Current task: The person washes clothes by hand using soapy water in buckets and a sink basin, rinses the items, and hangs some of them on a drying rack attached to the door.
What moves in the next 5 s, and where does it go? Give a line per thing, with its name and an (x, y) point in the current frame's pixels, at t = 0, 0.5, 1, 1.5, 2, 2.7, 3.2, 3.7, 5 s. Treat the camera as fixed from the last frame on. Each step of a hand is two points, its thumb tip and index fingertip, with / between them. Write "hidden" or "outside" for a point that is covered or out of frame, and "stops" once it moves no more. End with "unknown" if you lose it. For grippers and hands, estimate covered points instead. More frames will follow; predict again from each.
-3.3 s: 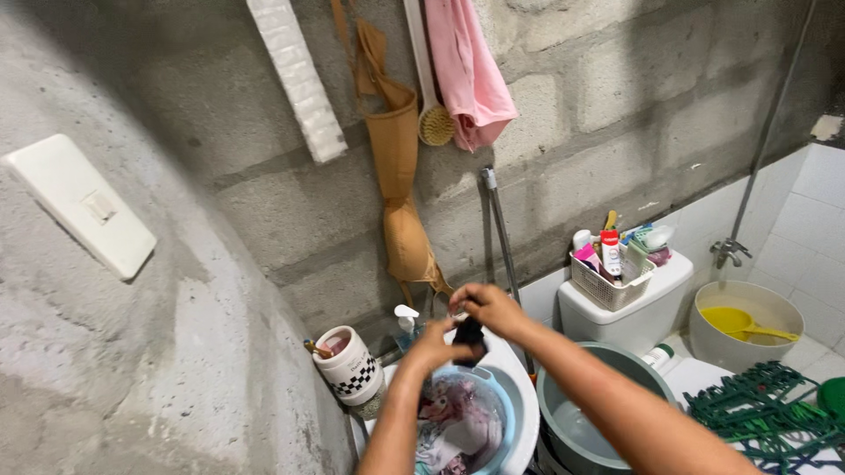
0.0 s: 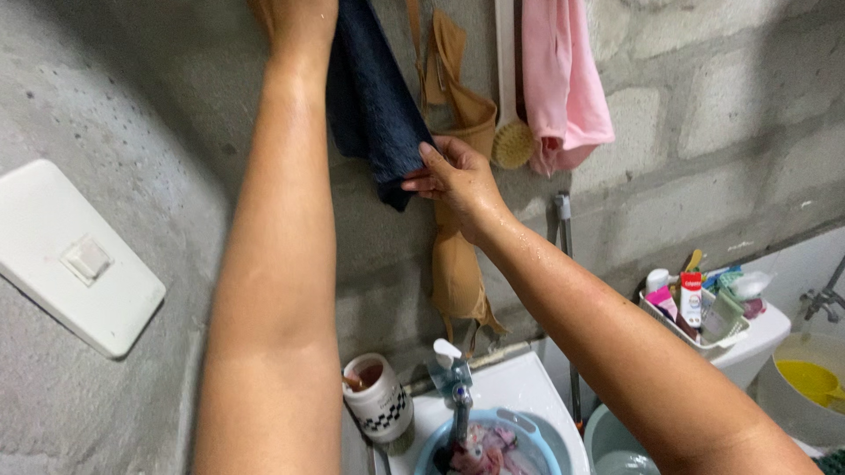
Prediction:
navy blue cloth: (376, 106) (368, 171) hidden hidden hidden hidden hidden hidden hidden
dark gray garment: hidden hidden (448, 433) (478, 434) (514, 435) (494, 437) (447, 426) (471, 438) hidden
bundle of wet pink, white and gray clothes: (488, 451) (488, 451) (497, 444) (493, 449) (482, 455) outside (509, 450) (515, 446) (503, 453)
right hand: (425, 148)/(419, 143) (493, 392)/(485, 383) (519, 444)/(522, 417) (507, 443)/(511, 432) (529, 420)/(521, 426) (527, 443)/(518, 409) (520, 403)/(519, 406) (545, 459)/(540, 445) (533, 432)/(525, 407)

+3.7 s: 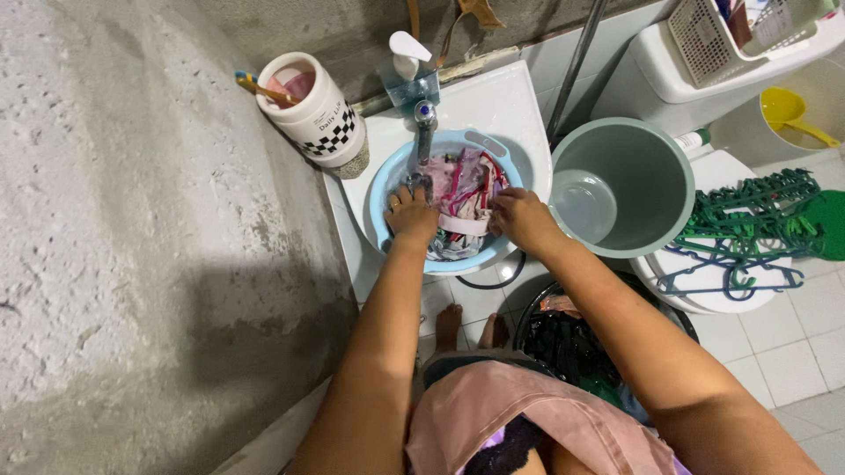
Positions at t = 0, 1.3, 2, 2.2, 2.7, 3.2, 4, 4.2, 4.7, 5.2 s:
dark gray garment: (415, 189) hidden hidden hidden (440, 219) (402, 194) (406, 202) (408, 205) (415, 217) (415, 217)
bundle of wet pink, white and gray clothes: (462, 198) (450, 208) (451, 212) (447, 197) (455, 219) (457, 192) (460, 193) (454, 207) stops
left hand: (434, 208)/(420, 190) (433, 193)/(425, 184) (436, 186)/(420, 166) (422, 160)/(407, 141) (445, 180)/(433, 162) (426, 250)/(411, 223) (434, 182)/(414, 168) (436, 180)/(413, 178) (426, 217)/(430, 214) (438, 254)/(435, 241)
right hand: (494, 213)/(492, 199) (488, 187)/(484, 159) (521, 198)/(516, 187) (514, 200)/(508, 188) (506, 192)/(500, 159) (462, 245)/(446, 202) (478, 173)/(467, 137) (476, 175)/(467, 150) (467, 241)/(454, 228) (484, 230)/(492, 212)

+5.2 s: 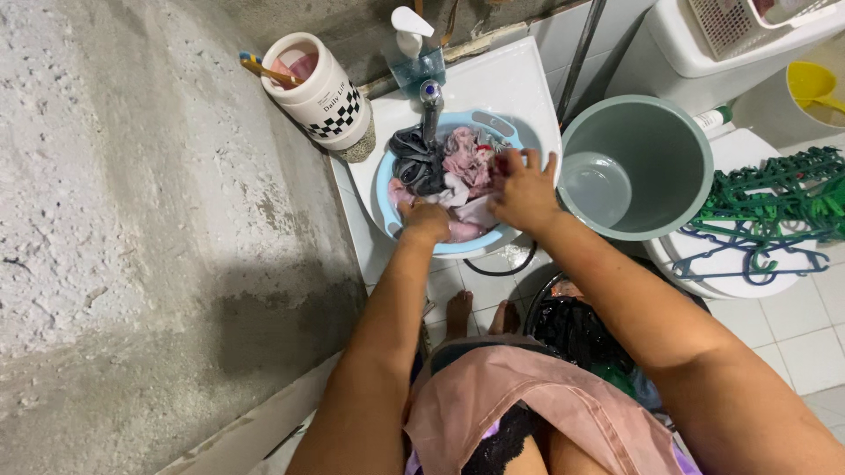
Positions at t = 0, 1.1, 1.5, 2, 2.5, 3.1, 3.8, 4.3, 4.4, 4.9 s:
pink fluffy headband with colorful decorations: hidden (466, 172) (464, 196) (468, 124) (457, 127) (463, 171) (451, 185) (457, 178) (454, 162) (448, 148)
bundle of wet pink, white and gray clothes: (462, 178) (467, 220) stops
left hand: (445, 234)/(442, 221) (461, 211)/(459, 194) (459, 228)/(453, 217) (463, 115)/(451, 88) (476, 128)/(460, 121) (416, 161)/(434, 168) (463, 217)/(457, 190) (451, 173)/(454, 170) (451, 147)/(455, 148) (390, 128)/(395, 136)
right hand: (490, 208)/(499, 189) (484, 196)/(487, 199) (471, 223)/(479, 206) (494, 120)/(458, 133) (469, 118)/(447, 129) (480, 146)/(465, 154) (480, 216)/(481, 173) (481, 211)/(478, 146) (474, 211)/(476, 139) (491, 164)/(475, 140)

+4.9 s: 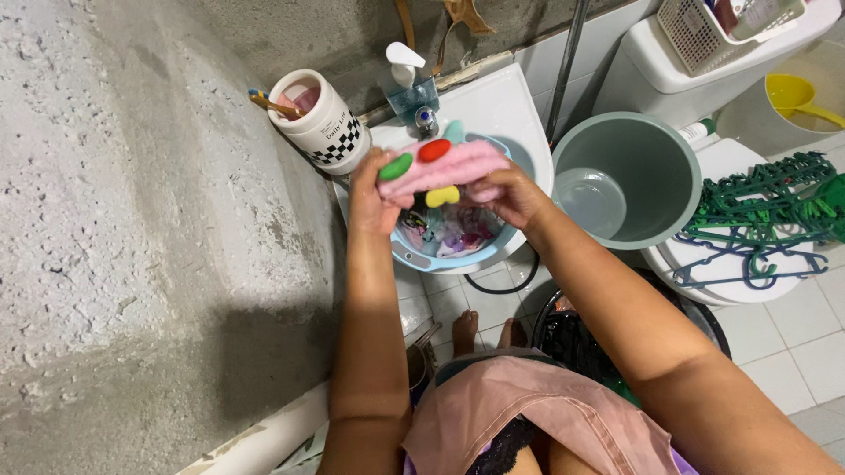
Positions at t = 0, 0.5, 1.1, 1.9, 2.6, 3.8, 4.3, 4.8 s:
pink fluffy headband with colorful decorations: (442, 168) (457, 180) (460, 166) (445, 215) (456, 177) (554, 208) (733, 325) (707, 387)
left hand: (388, 152)/(392, 159) (472, 220)/(425, 161) (470, 188)/(447, 163) (419, 165)/(457, 168) (472, 165)/(457, 167) (540, 176)/(528, 162) (660, 314)/(671, 271) (722, 353)/(720, 348)
right hand: (484, 180)/(468, 159) (468, 198)/(460, 154) (493, 141)/(456, 153) (419, 218)/(429, 204) (457, 156)/(444, 168) (586, 233)/(582, 206) (768, 333)/(774, 289) (767, 403)/(739, 394)

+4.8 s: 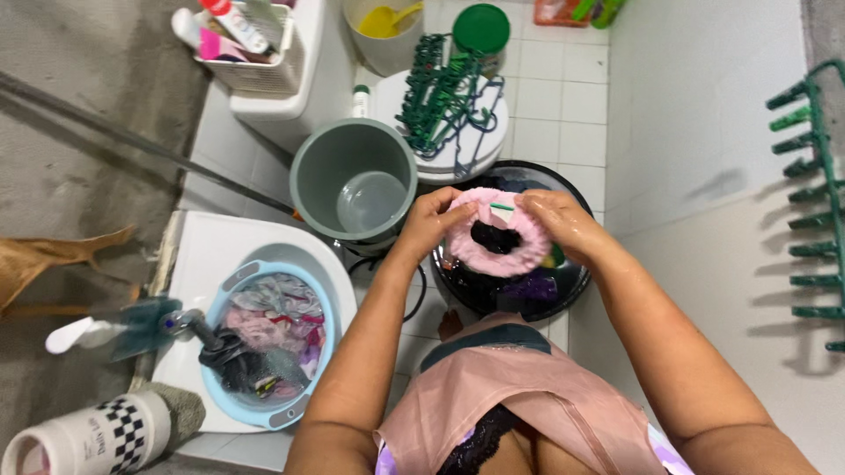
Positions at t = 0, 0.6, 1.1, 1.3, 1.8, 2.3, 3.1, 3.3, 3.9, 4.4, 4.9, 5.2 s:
pink fluffy headband with colorful decorations: (496, 232) (534, 227) (591, 224) (618, 226) (647, 179) (673, 140) (660, 139) (662, 136) (664, 131) (644, 156) (675, 207) (675, 207)
green clip hanger rack: (821, 211) (821, 211) (821, 211) (821, 211) (821, 211) (810, 201) (839, 210) (838, 208) outside outside stops
left hand: (472, 210)/(472, 206) (503, 211)/(507, 193) (561, 216)/(564, 188) (587, 184)/(584, 179) (738, 73)/(746, 49) (726, 85)/(734, 74) (704, 101)/(704, 91) (698, 102)/(698, 92) (698, 103)/(699, 95) (668, 133)/(675, 106) (547, 212)/(547, 202) (500, 248)/(496, 239)
right hand: (523, 201)/(514, 211) (547, 248)/(552, 221) (602, 223)/(582, 218) (626, 209)/(606, 210) (649, 179)/(640, 179) (679, 143)/(667, 142) (672, 144)/(661, 139) (677, 145)/(664, 136) (678, 139)/(661, 130) (661, 163)/(648, 155) (588, 213)/(591, 211) (545, 225)/(544, 220)

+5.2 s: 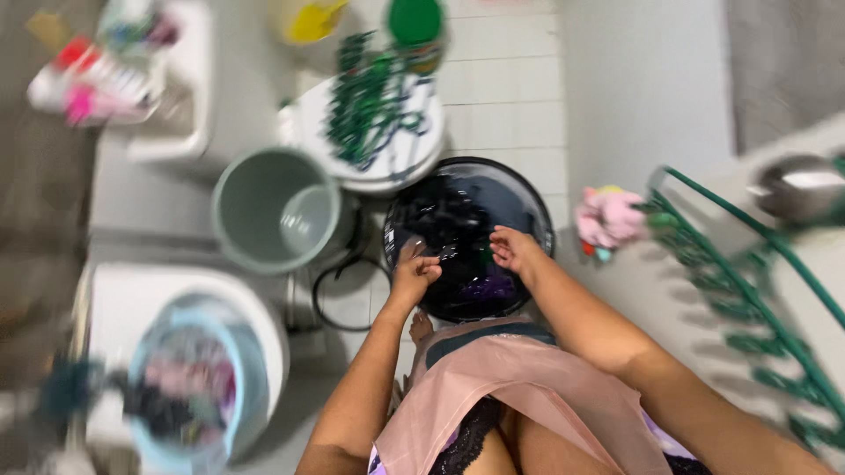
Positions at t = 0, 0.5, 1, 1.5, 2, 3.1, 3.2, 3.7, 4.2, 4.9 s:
dark gray garment: (161, 412) (161, 412) (166, 404) (190, 413) (85, 457) (197, 355) (199, 355) (196, 360) (184, 371) (207, 347)
bundle of wet pink, white and gray clothes: (191, 376) (191, 376) (191, 376) (191, 376) (191, 376) (235, 363) (221, 382) outside (190, 394) (196, 392)
small light pink garment: hidden hidden hidden hidden hidden hidden hidden outside (161, 448) (161, 448)
left hand: (440, 269)/(437, 259) (217, 349)/(206, 345) (212, 378)/(213, 376) (202, 398)/(191, 393) outside/(14, 474) (232, 384)/(216, 384) (208, 401)/(203, 399) outside/(50, 474) (227, 378)/(204, 368) (197, 382)/(203, 367)
right hand: (494, 233)/(494, 226) (390, 249)/(385, 243) (288, 305)/(283, 301) (202, 369)/(197, 367) (123, 382)/(131, 402) (237, 349)/(222, 336) (240, 349)/(224, 337) (217, 340)/(206, 325) (222, 343)/(202, 339) (257, 337)/(249, 337)

